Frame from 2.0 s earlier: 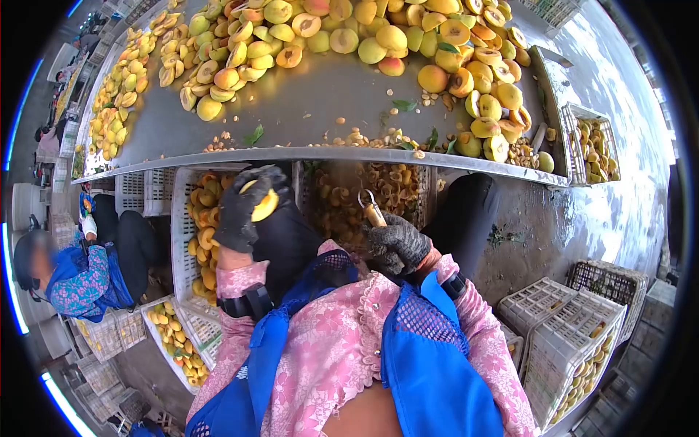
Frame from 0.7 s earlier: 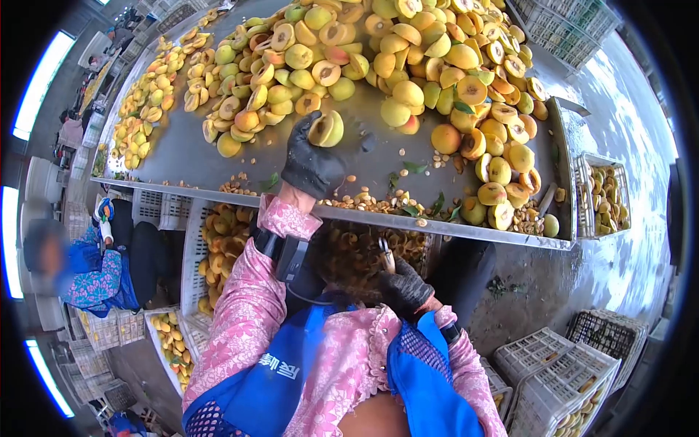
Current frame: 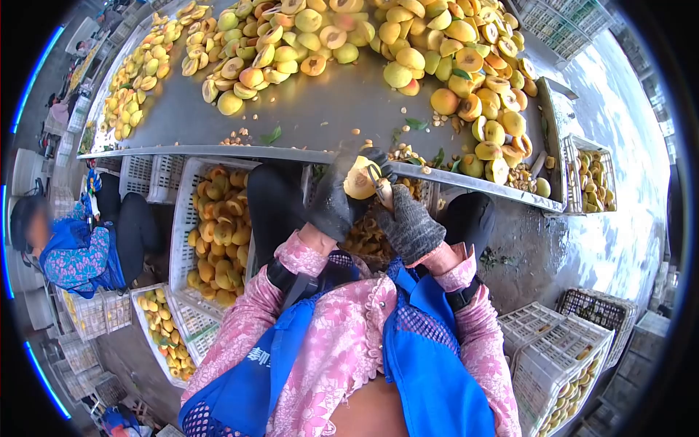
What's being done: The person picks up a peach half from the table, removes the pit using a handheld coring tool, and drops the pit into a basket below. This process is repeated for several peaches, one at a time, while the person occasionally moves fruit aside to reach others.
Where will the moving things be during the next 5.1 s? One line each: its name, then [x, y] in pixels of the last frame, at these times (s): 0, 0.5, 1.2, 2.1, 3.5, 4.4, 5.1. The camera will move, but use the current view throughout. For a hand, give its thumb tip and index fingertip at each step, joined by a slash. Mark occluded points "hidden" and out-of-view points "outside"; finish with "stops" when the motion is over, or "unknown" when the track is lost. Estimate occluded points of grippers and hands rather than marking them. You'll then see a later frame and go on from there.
wooden-handled coring tool: [382, 189] [380, 190] [376, 215] [365, 220] [381, 217] [407, 197] [397, 195]
yellow peach half: [360, 178] [366, 184] [367, 204] [368, 202] hidden hidden hidden
yellow-green peach half: [398, 74] [398, 74] [398, 74] [398, 74] [398, 74] [374, 129] [375, 170]
left hand: [351, 152]/[374, 152] [355, 160]/[376, 158] [370, 190]/[378, 182] [358, 187]/[367, 182] [337, 95]/[334, 85] [357, 107]/[389, 105] [361, 141]/[390, 139]
right hand: [375, 213]/[386, 197] [376, 215]/[380, 200] [372, 243]/[376, 223] [358, 243]/[356, 236] [376, 231]/[383, 224] [396, 216]/[396, 204] [389, 218]/[390, 204]

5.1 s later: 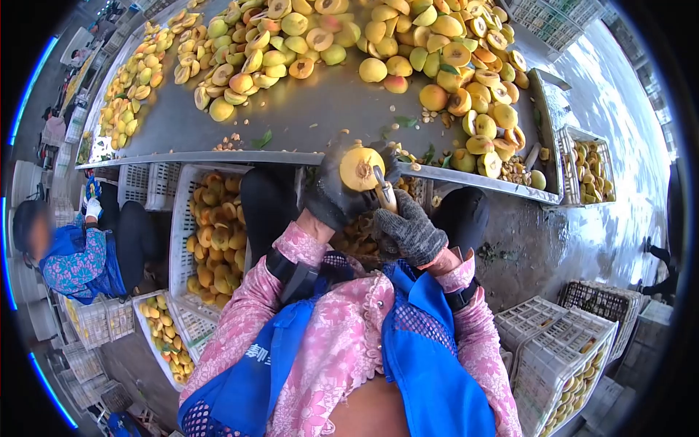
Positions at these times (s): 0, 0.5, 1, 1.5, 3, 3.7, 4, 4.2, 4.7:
wooden-handled coring tool: [384, 192] [380, 192] [377, 203] [373, 211] [381, 214] [377, 214] [376, 210] [379, 209] [384, 204]
yellow-green peach half: [362, 168] [363, 182] [365, 193] [364, 199] [363, 209] hidden hidden hidden hidden
yellow peach half: [372, 70] [372, 70] [372, 70] [372, 70] [372, 70] [372, 70] [372, 70] [379, 64] [345, 123]
left hand: [346, 140]/[375, 137] [379, 183]/[384, 165] [380, 190]/[387, 178] [373, 191]/[375, 174] [372, 204]/[374, 188] [233, 173]/[234, 168] [346, 73]/[335, 63] [400, 73]/[383, 55] [335, 96]/[364, 98]
right hand: [377, 216]/[378, 201] [378, 215]/[385, 198] [379, 227]/[379, 209] [374, 234]/[376, 219] [382, 229]/[371, 229] [371, 232]/[381, 221] [370, 227]/[381, 219] [371, 225]/[380, 212] [378, 224]/[382, 207]

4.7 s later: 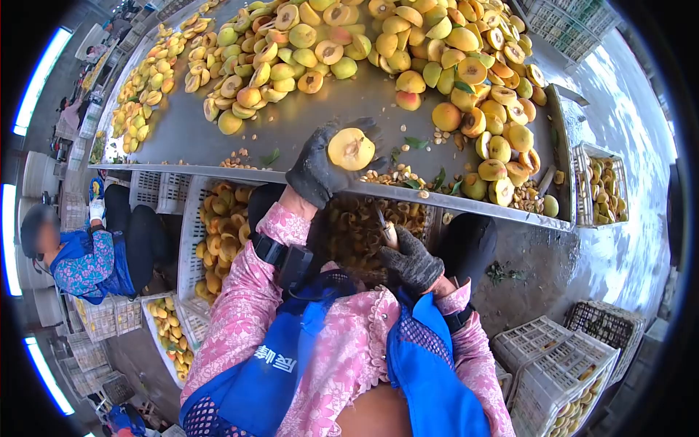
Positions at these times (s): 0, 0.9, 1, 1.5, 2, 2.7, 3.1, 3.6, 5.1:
wooden-handled coring tool: [389, 232] [375, 231] [380, 230] [374, 226] [367, 233] [367, 244] [364, 253] [355, 270] [381, 237]
yellow peach half: [351, 149] [359, 212] [355, 213] [359, 219] [358, 223] [365, 230] [364, 238] [355, 227] hidden
yellow peach half: [411, 83] [411, 83] [411, 83] [411, 83] [411, 83] [411, 83] [411, 83] [411, 83] [377, 109]
left hand: [340, 121]/[371, 124] [349, 192]/[369, 186] [342, 187]/[368, 183] [347, 195]/[367, 191] [366, 220]/[368, 203] [358, 214]/[364, 209] [363, 225]/[371, 222] [352, 217]/[359, 205] [373, 86]/[395, 96]
right hand: [382, 252]/[387, 234] [364, 256]/[374, 228] [374, 255]/[385, 233] [372, 252]/[379, 235] [362, 256]/[367, 240] [367, 267]/[366, 258] [364, 283]/[358, 275] [358, 286]/[350, 277] [379, 257]/[380, 247]

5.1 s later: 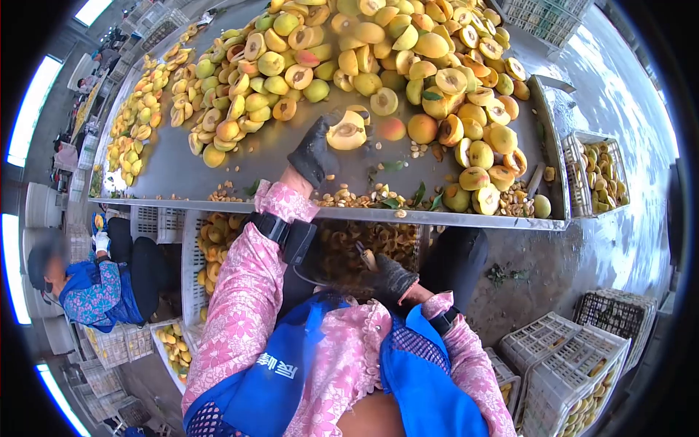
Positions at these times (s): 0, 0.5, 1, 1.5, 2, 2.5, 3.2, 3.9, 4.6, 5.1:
wooden-handled coring tool: [367, 257] [387, 214] [374, 219] [365, 250] [360, 251] [360, 258] [356, 266] [341, 278] [367, 265] [369, 257]
yellow peach half: [347, 131] [350, 223] [351, 259] [339, 244] [342, 249] [347, 252] [347, 259] [349, 250] hidden hidden
yellow peach half: hidden [346, 127] [346, 127] [346, 127] [346, 127] [346, 127] [346, 127] [346, 127] [346, 127] [354, 114]
left hand: [337, 110]/[362, 116] [362, 228]/[365, 200] [364, 245]/[369, 222] [347, 236]/[353, 219] [328, 221]/[351, 216] [356, 248]/[364, 235] [350, 250]/[356, 236] [342, 247]/[350, 233] [230, 202]/[224, 197] [366, 116]/[360, 102]
right hand: [366, 276]/[367, 266] [367, 235]/[385, 212] [358, 241]/[367, 223] [362, 274]/[373, 258] [359, 277]/[363, 254] [362, 283]/[362, 266] [357, 291]/[358, 276] [343, 301]/[336, 292] [367, 281]/[373, 273] [364, 271]/[369, 261]

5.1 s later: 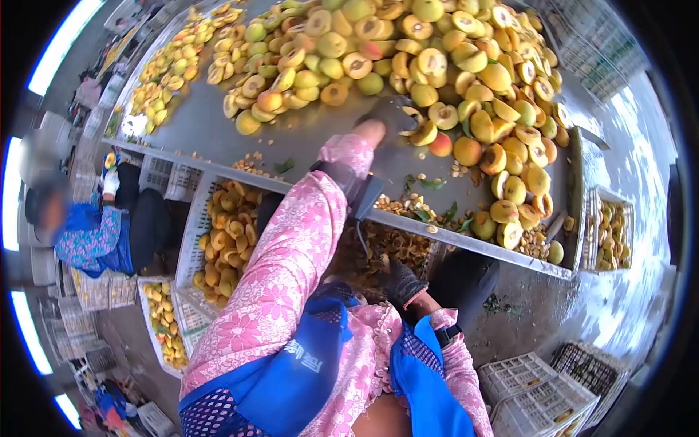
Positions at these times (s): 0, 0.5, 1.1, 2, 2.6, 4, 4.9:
wooden-handled coring tool: [384, 262] [406, 263] [366, 258] [363, 265] [356, 281] [394, 270] [415, 233]
yellow peach half: [410, 120] [353, 166] [339, 244] [352, 254] [355, 263] hidden hidden
yellow peach half: [424, 133] [424, 133] [424, 133] [424, 133] [424, 133] [429, 148] [386, 251]
left hand: [419, 125]/[415, 109] [350, 147]/[373, 141] [330, 208]/[363, 205] [362, 245]/[367, 226] [367, 247]/[380, 246] [425, 145]/[424, 126] [398, 251]/[410, 227]
right hand: [378, 275]/[384, 266] [401, 290]/[397, 282] [363, 280]/[370, 265] [360, 289]/[363, 272] [352, 305]/[342, 293] [387, 289]/[386, 281] [394, 243]/[409, 234]

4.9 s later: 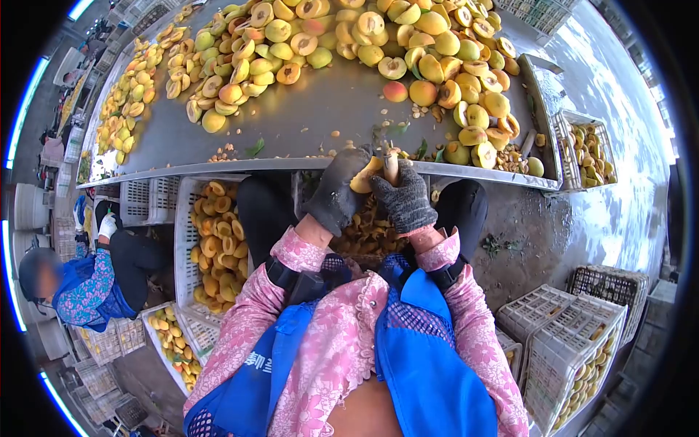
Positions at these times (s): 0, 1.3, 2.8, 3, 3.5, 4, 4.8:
wooden-handled coring tool: [391, 165] [370, 197] [361, 218] [357, 217] [352, 222] [351, 224] [363, 220]
yellow peach half: [366, 176] [355, 190] [348, 209] [347, 209] [347, 210] [349, 211] [341, 206]
left hand: [379, 181]/[383, 153] [347, 163]/[367, 156] [348, 189]/[360, 187] [349, 194]/[355, 185] [352, 204]/[355, 194] [349, 205]/[352, 198] [346, 193]/[347, 181]
right hand: [373, 179]/[386, 169] [364, 218]/[365, 194] [358, 242]/[355, 239] [355, 247]/[353, 240] [357, 254]/[355, 250] [355, 254]/[353, 252] [361, 239]/[357, 237]

